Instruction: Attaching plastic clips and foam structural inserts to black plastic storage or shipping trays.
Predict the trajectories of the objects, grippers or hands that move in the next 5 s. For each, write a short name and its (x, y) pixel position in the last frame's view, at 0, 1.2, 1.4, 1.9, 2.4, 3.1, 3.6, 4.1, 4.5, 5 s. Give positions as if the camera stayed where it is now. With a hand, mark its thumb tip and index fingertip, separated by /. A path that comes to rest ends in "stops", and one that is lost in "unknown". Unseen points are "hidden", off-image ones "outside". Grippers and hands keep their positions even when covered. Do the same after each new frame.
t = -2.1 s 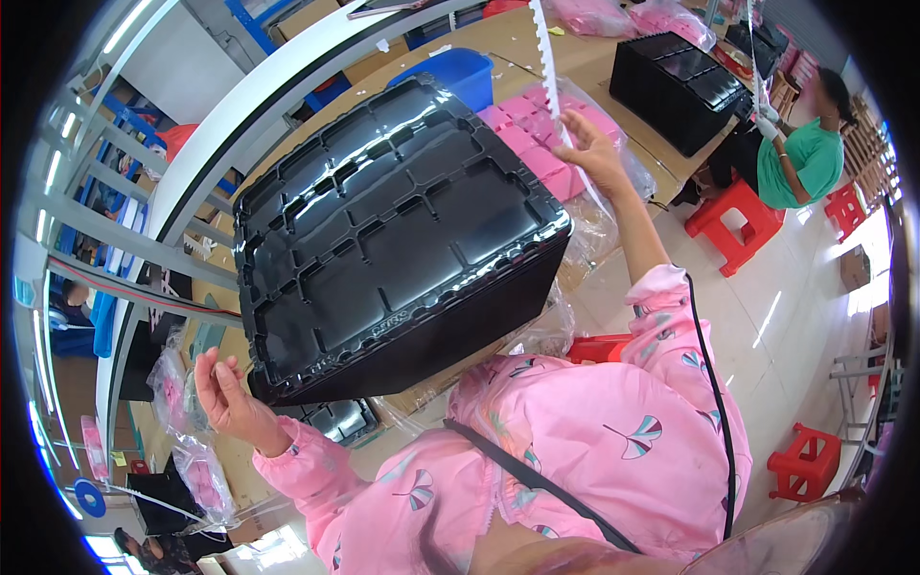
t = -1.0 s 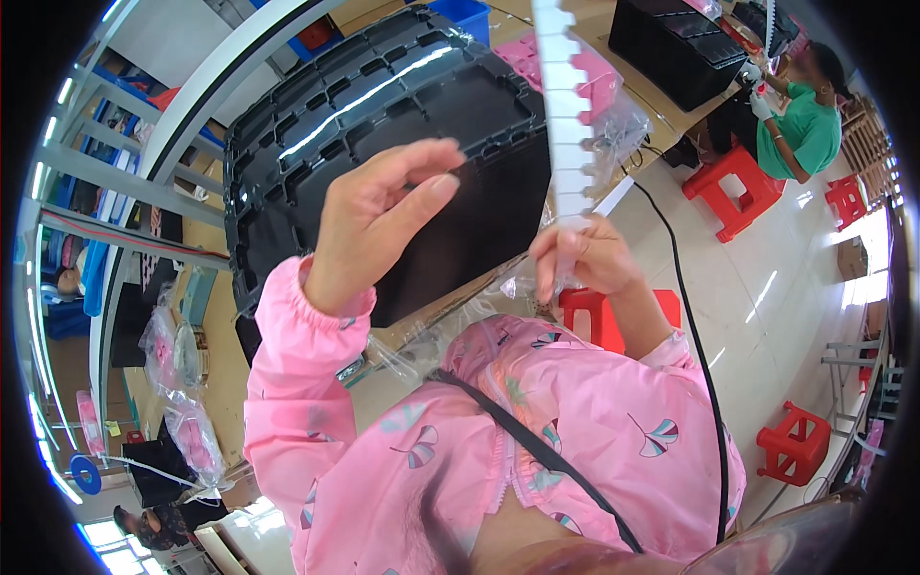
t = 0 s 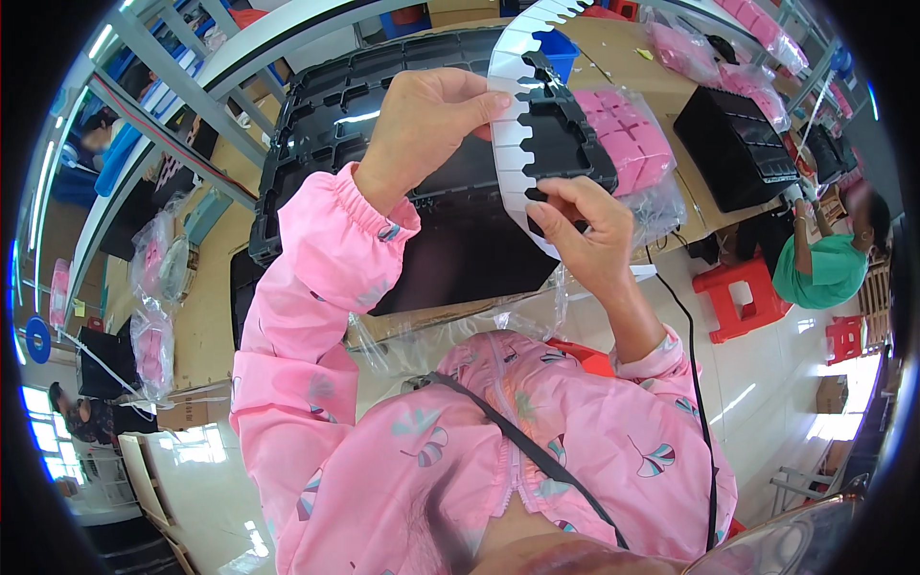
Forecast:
long white strip of adhesive tabs: (509, 122) (511, 131) (477, 133) (471, 135) (476, 137) (497, 107) (482, 106) (579, 159) (565, 210) (575, 235)
small white adhesive tab: hidden (539, 131) (561, 135) (539, 161) (536, 161) hidden hidden hidden hidden hidden
small white adhesive tab: hidden hidden hidden hidden hidden (490, 158) (478, 179) (317, 185) (296, 207) (300, 208)
left hand: (513, 101)/(504, 98) (502, 95)/(500, 103) (475, 105)/(475, 108) (468, 123)/(469, 126) (472, 125)/(477, 124) (495, 115)/(492, 117) (480, 124)/(483, 129) (553, 214)/(558, 199) (537, 257)/(544, 239) (529, 287)/(537, 276)
right hand: (534, 212)/(542, 191) (544, 130)/(552, 115) (571, 130)/(572, 129) (543, 156)/(543, 151) (536, 144)/(530, 129) (512, 172)/(516, 164) (503, 188)/(506, 185) (329, 169)/(336, 161) (300, 199)/(306, 195) (303, 181)/(275, 154)

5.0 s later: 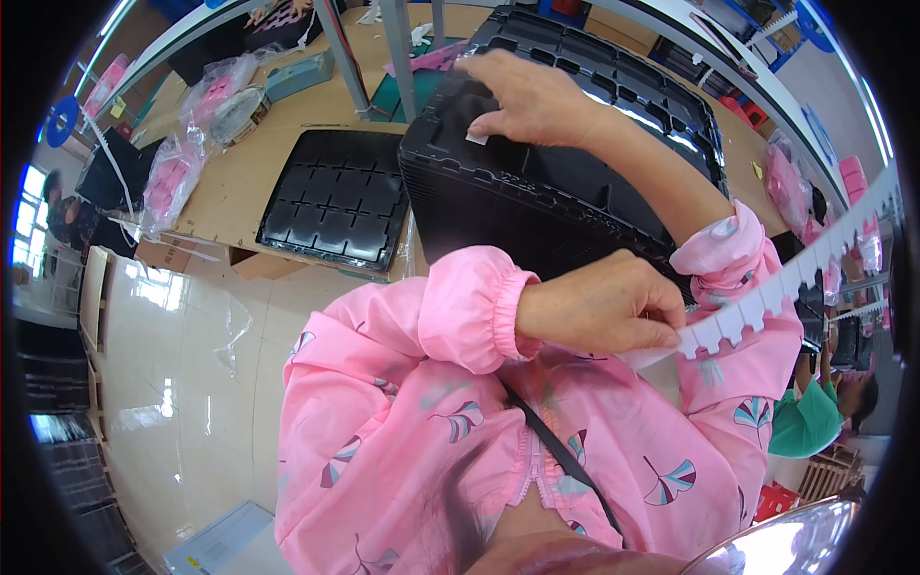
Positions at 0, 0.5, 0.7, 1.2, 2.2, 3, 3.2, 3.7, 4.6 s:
long white strip of adhesive tabs: (722, 325) (713, 157) (726, 164) (729, 149) (718, 133) (718, 136) (716, 144) (725, 155) (757, 145)
small white adhesive tab: hidden hidden hidden (712, 191) (689, 106) stops
small white adhesive tab: hidden hidden hidden hidden hidden hidden hidden (694, 199) (581, 28)
left hand: (670, 343)/(674, 336) (707, 152)/(699, 148) (717, 153)/(704, 149) (708, 154)/(693, 150) (685, 150)/(677, 148) (685, 151)/(675, 150) (693, 142)/(682, 139) (705, 143)/(690, 140) (600, 215)/(602, 181)
right hand: (479, 111)/(466, 66) (762, 170)/(763, 156) (706, 208)/(723, 185) (694, 204)/(708, 201) (682, 99)/(677, 100) (694, 110)/(695, 104) (740, 153)/(740, 146) (696, 217)/(713, 205) (585, 19)/(585, 19)

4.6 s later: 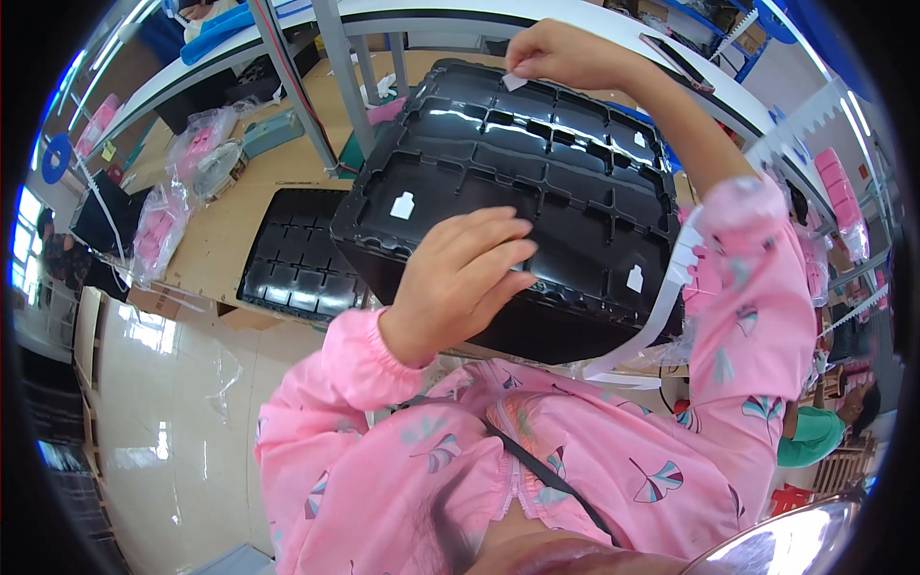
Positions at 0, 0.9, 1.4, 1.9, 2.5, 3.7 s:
small white adhesive tab: (513, 81) (467, 84) (469, 85) (458, 81) stops
left hand: (524, 279)/(523, 247) (449, 279)/(448, 263) (449, 282)/(450, 264) (397, 193)/(402, 184) (400, 187)/(402, 189) (404, 196)/(401, 192)
right hand: (517, 70)/(519, 70) (467, 80)/(467, 79) (473, 73)/(474, 66) (543, 119)/(537, 111) (613, 208)/(609, 197) (610, 212)/(606, 202)

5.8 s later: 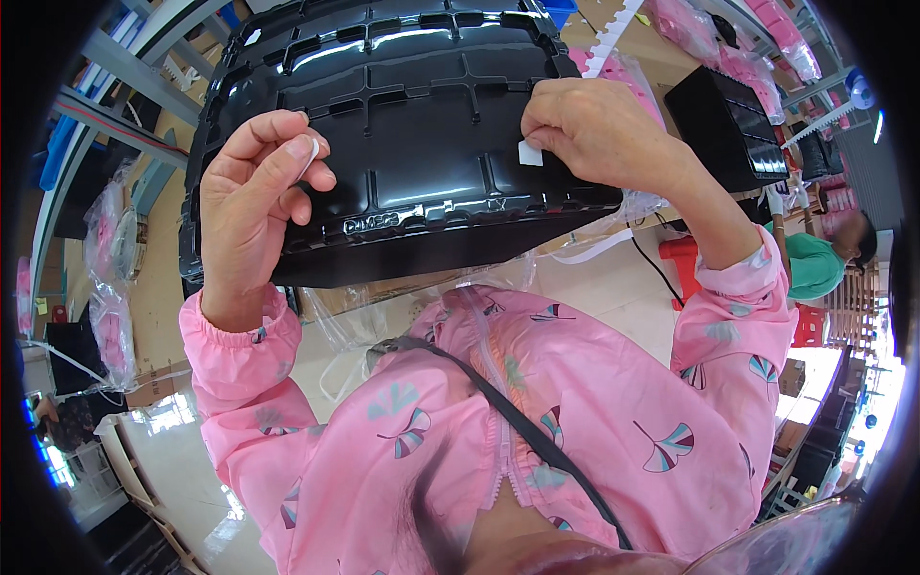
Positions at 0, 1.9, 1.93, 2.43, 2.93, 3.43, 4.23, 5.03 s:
left hand: (290, 145)/(304, 120) (378, 66)/(399, 83) (385, 72)/(403, 91) (384, 73)/(401, 95) (386, 76)/(403, 95) (385, 77)/(401, 93) (387, 76)/(404, 95) (284, 90)/(310, 86)
right hand: (541, 133)/(543, 129) outside outside outside outside outside outside (280, 20)/(283, 19)

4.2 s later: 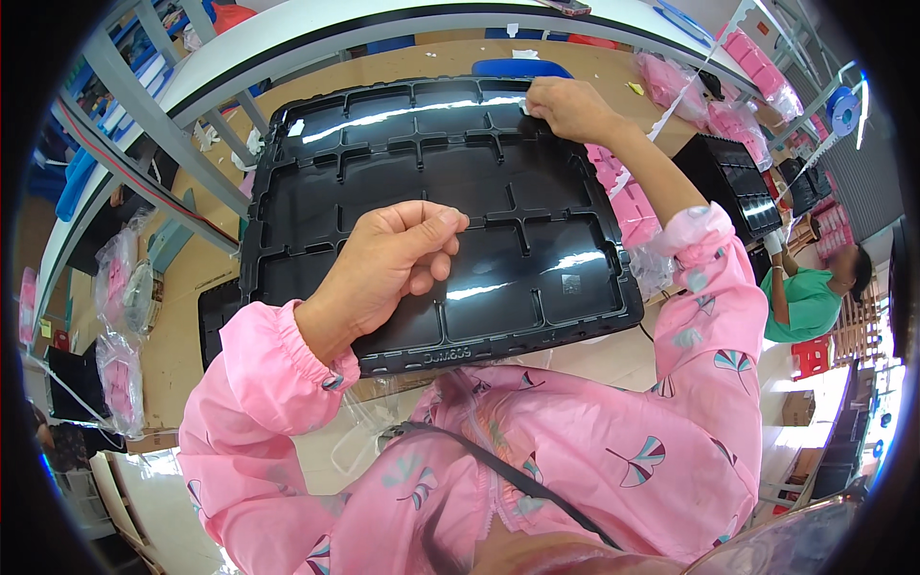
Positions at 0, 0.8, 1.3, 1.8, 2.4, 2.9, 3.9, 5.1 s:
left hand: (450, 212)/(462, 228) (349, 212)/(370, 206) (361, 225)/(384, 216) (367, 226)/(389, 221) (369, 230)/(390, 223) (372, 231)/(393, 224) (463, 112)/(471, 112) (552, 56)/(531, 52)
right hand: (539, 106)/(539, 106) (325, 117)/(326, 114) (312, 112)/(314, 109) (311, 107)/(316, 105) (313, 112)/(317, 109) (314, 112)/(315, 111) (519, 118)/(511, 79) (631, 247)/(625, 241)

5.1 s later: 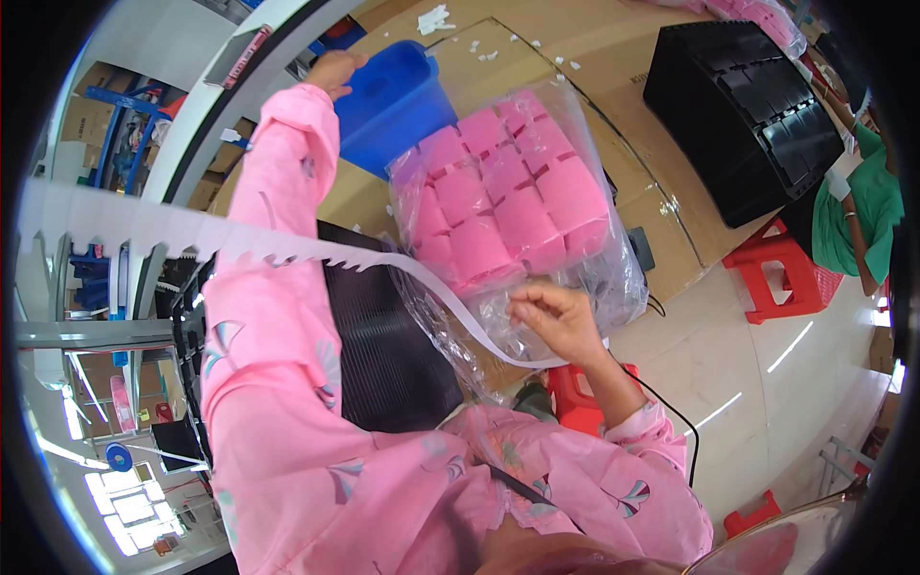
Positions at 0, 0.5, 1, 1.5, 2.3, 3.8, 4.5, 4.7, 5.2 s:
pink die-cut foam sheet: (503, 187) (495, 190) (498, 195) (478, 150) (361, 213) (197, 333) (194, 360) (196, 363) (205, 365)
left hand: (369, 50)/(358, 53) (391, 135)/(397, 124) (347, 233)/(366, 207) (376, 214)/(360, 161) (258, 195)/(274, 158) (175, 381)/(176, 343) (193, 381)/(191, 357) (191, 383)/(189, 358) (187, 407)/(188, 375)
right hand: (517, 308)/(512, 297) (475, 237)/(479, 230) (482, 237)/(482, 232) (521, 150)/(515, 154) (338, 404)/(312, 393) (270, 258)/(246, 173) (152, 320)/(101, 337) (164, 331)/(119, 352) (263, 334)/(250, 334)

